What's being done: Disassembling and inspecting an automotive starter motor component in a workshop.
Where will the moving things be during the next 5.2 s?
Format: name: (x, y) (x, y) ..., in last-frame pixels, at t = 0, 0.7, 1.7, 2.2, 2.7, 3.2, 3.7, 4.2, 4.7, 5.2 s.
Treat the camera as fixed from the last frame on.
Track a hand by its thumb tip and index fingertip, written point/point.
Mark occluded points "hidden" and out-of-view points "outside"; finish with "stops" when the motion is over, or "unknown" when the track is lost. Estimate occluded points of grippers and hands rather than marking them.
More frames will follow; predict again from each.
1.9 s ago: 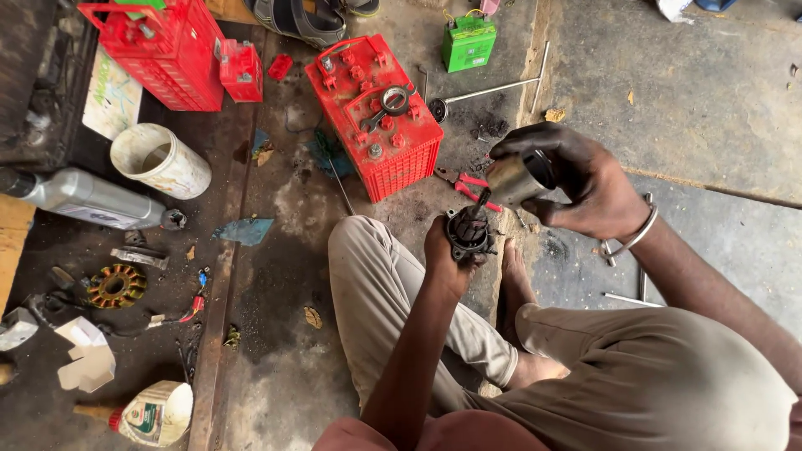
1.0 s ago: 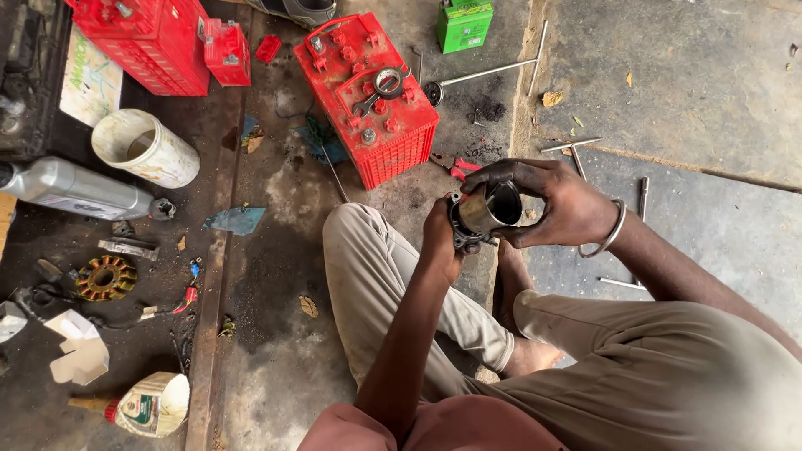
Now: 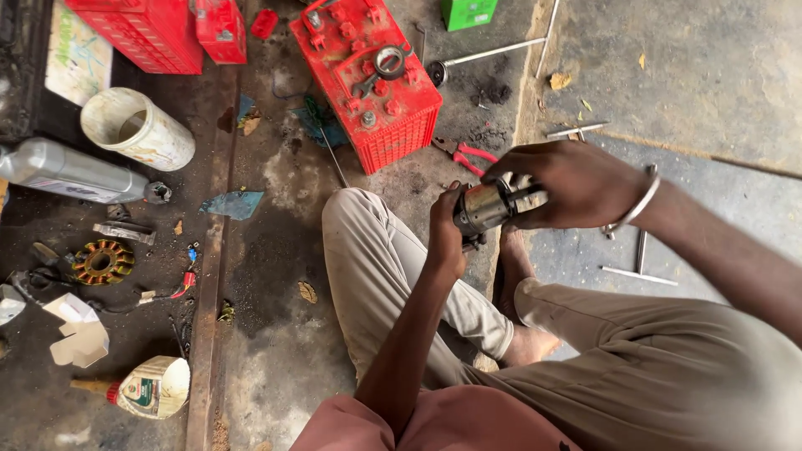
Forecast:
starter motor armature with black end bracket: (469, 222) (475, 219) (471, 220) (477, 221) (476, 229) (473, 242) (475, 234) (420, 191) (413, 187) (424, 199)
cylindrical metal motor housing: (486, 205) (491, 209) (485, 207) (484, 210) (481, 233) (476, 243) (479, 236) (419, 195) (413, 192) (426, 204)
left hand: (449, 190)/(470, 184) (458, 184)/(481, 186) (457, 185)/(483, 194) (455, 190)/(477, 194) (452, 197)/(484, 193) (443, 199)/(467, 191) (444, 205)/(465, 190) (381, 155)/(402, 132) (359, 157)/(375, 124) (336, 157)/(379, 130)
right hand: (516, 227)/(484, 177) (514, 214)/(472, 178) (501, 214)/(478, 180) (493, 198)/(469, 166) (510, 264)/(484, 184) (496, 260)/(461, 206) (506, 259)/(469, 200) (468, 222)/(442, 155) (483, 221)/(461, 146) (501, 236)/(489, 165)

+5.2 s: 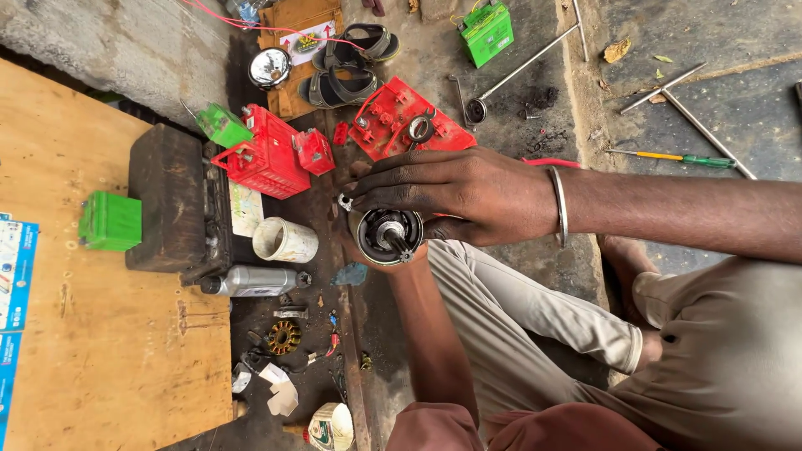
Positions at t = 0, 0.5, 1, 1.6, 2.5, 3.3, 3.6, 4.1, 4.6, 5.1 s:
starter motor armature with black end bracket: (387, 229) (385, 234) (444, 214) (508, 219) (518, 227) (502, 232) (502, 233) (499, 222) stops
cylindrical metal motor housing: (390, 233) (388, 238) (442, 213) (509, 216) (518, 225) (502, 230) (501, 232) (499, 221) stops
round metal motor end cap: (475, 110) (475, 110) (475, 110) (475, 110) (475, 110) (453, 112) (476, 126) (521, 156) (516, 169) (534, 175)
left hand: (340, 214)/(359, 187) (338, 216)/(354, 183) (415, 218)/(434, 194) (493, 202)/(518, 202) (501, 208)/(522, 212) (488, 210)/(509, 213) (489, 212)/(508, 212) (486, 204)/(505, 202) stops
right hand: (432, 244)/(367, 203) (424, 247)/(362, 210) (462, 234)/(417, 192) (510, 239)/(501, 193) (518, 189)/(505, 168) (453, 125)/(464, 101) (475, 133)/(475, 118) (514, 162)/(511, 147) (509, 174)/(507, 159) (540, 185)/(537, 165)

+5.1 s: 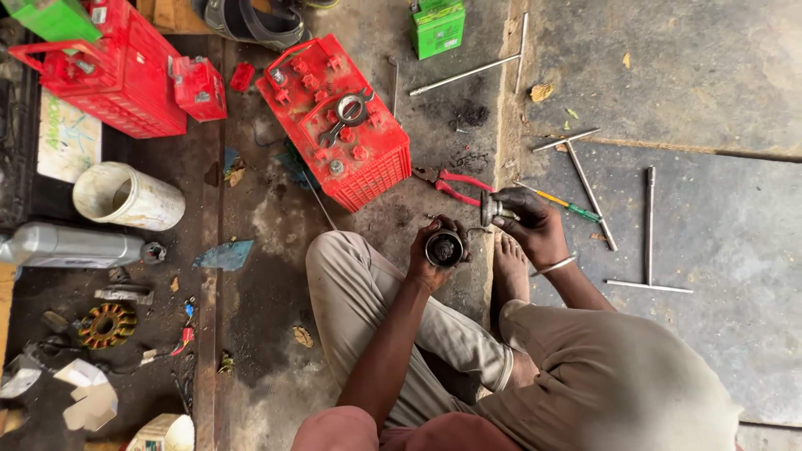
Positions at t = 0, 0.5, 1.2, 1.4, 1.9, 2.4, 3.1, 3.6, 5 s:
starter motor armature with black end bracket: (444, 248) (445, 239) (449, 238) (448, 239) (449, 238) (450, 237) (448, 234) (450, 232) (455, 220)
cylindrical metal motor housing: (444, 248) (445, 238) (449, 237) (448, 236) (449, 236) (450, 236) (448, 233) (450, 230) (455, 206)
round metal motor end cap: (491, 209) (494, 205) (488, 209) (488, 208) (485, 208) (483, 215) (489, 215) (490, 221) (497, 225)
left hand: (434, 223)/(450, 229) (432, 216)/(453, 222) (433, 215)/(454, 218) (434, 216)/(453, 216) (436, 215)/(455, 217) (437, 215)/(455, 217) (432, 212)/(452, 213) (432, 212)/(453, 213) (435, 203)/(463, 197)
right hand: (497, 223)/(498, 200) (508, 219)/(501, 197) (506, 218)/(495, 201) (507, 216)/(495, 202) (502, 208)/(496, 204) (494, 214)/(494, 211) (502, 214)/(500, 212) (506, 212)/(500, 216) (515, 215)/(507, 216)

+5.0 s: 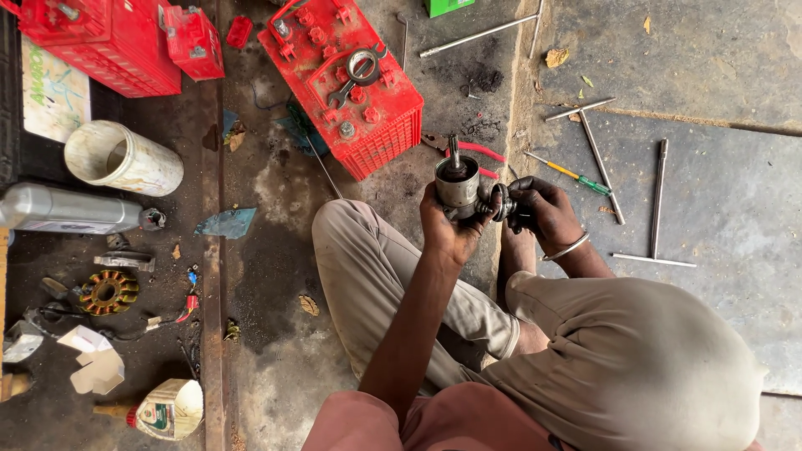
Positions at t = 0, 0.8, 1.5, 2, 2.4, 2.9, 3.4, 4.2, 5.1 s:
starter motor armature with black end bracket: (457, 198) (434, 230) (418, 224) (444, 211) (458, 214) stops
cylindrical metal motor housing: (457, 183) (434, 243) (414, 231) (444, 210) (458, 208) stops
round metal motor end cap: (503, 203) (507, 204) (508, 201) (511, 193) (511, 193) (513, 192) (516, 186) (526, 170) (501, 193)
left hand: (437, 180)/(466, 173) (413, 215)/(436, 202) (400, 202)/(421, 207) (425, 192)/(447, 189) (438, 195)/(462, 197) (441, 196)/(466, 198) (447, 197)/(470, 200) (445, 195)/(468, 198) (445, 191)/(468, 196)
right hand: (520, 193)/(512, 194) (525, 193)/(518, 194) (532, 191)/(521, 189) (527, 187)/(523, 185) (525, 187)/(522, 188) (527, 185)/(523, 187) (539, 175)/(523, 181) (547, 169)/(531, 178) (508, 208)/(504, 177)

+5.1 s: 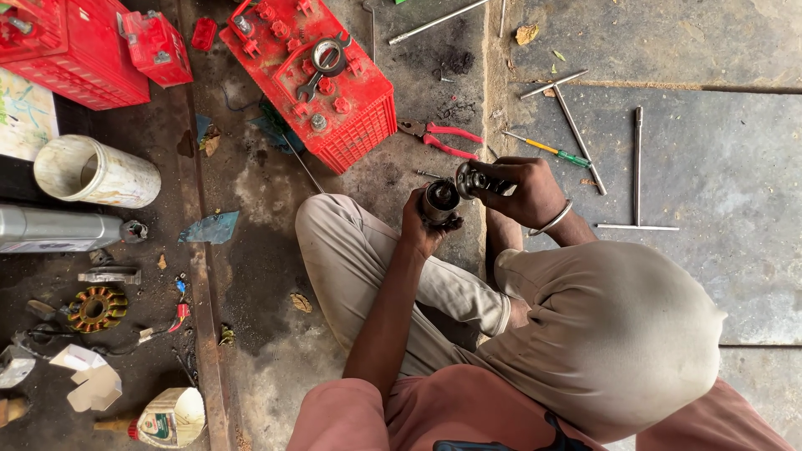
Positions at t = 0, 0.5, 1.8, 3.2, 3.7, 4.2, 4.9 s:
round metal motor end cap: (471, 180) (462, 179) (445, 198) (443, 200) stops
right hand: (480, 194)/(472, 164) (477, 191)/(461, 171) (474, 204)/(452, 188) (463, 206)/(441, 188) (467, 209)/(441, 191) (469, 212)/(441, 193) (466, 211)/(446, 195)

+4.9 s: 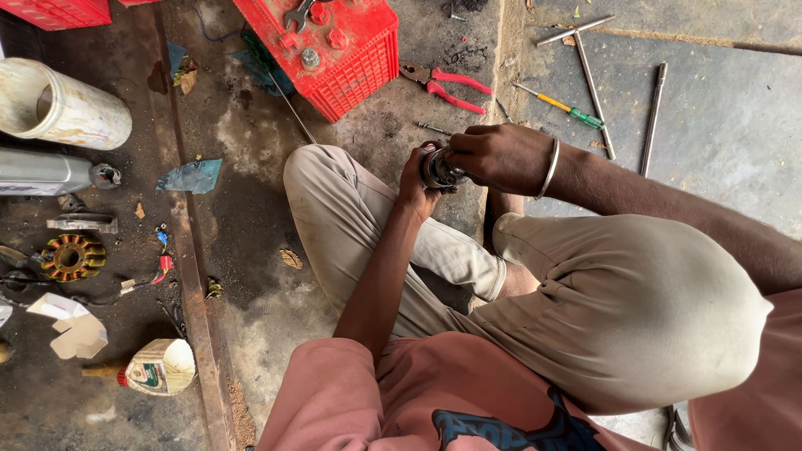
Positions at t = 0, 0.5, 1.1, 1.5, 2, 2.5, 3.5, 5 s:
round metal motor end cap: (447, 168) (465, 168) (488, 152) (482, 149) (462, 158) (451, 157) (453, 166) (463, 160)
left hand: (425, 148)/(439, 146) (424, 149)/(439, 145) (427, 150)/(445, 149) (427, 151)/(447, 149) (425, 151)/(442, 148) (424, 151)/(439, 147) (428, 151)/(447, 148) (436, 152)/(455, 160)
right hand: (469, 175)/(449, 157) (480, 184)/(462, 159) (519, 135)/(493, 136) (505, 134)/(490, 141) (468, 156)/(479, 148) (471, 167)/(463, 141) (464, 176)/(459, 157) (480, 170)/(468, 152)

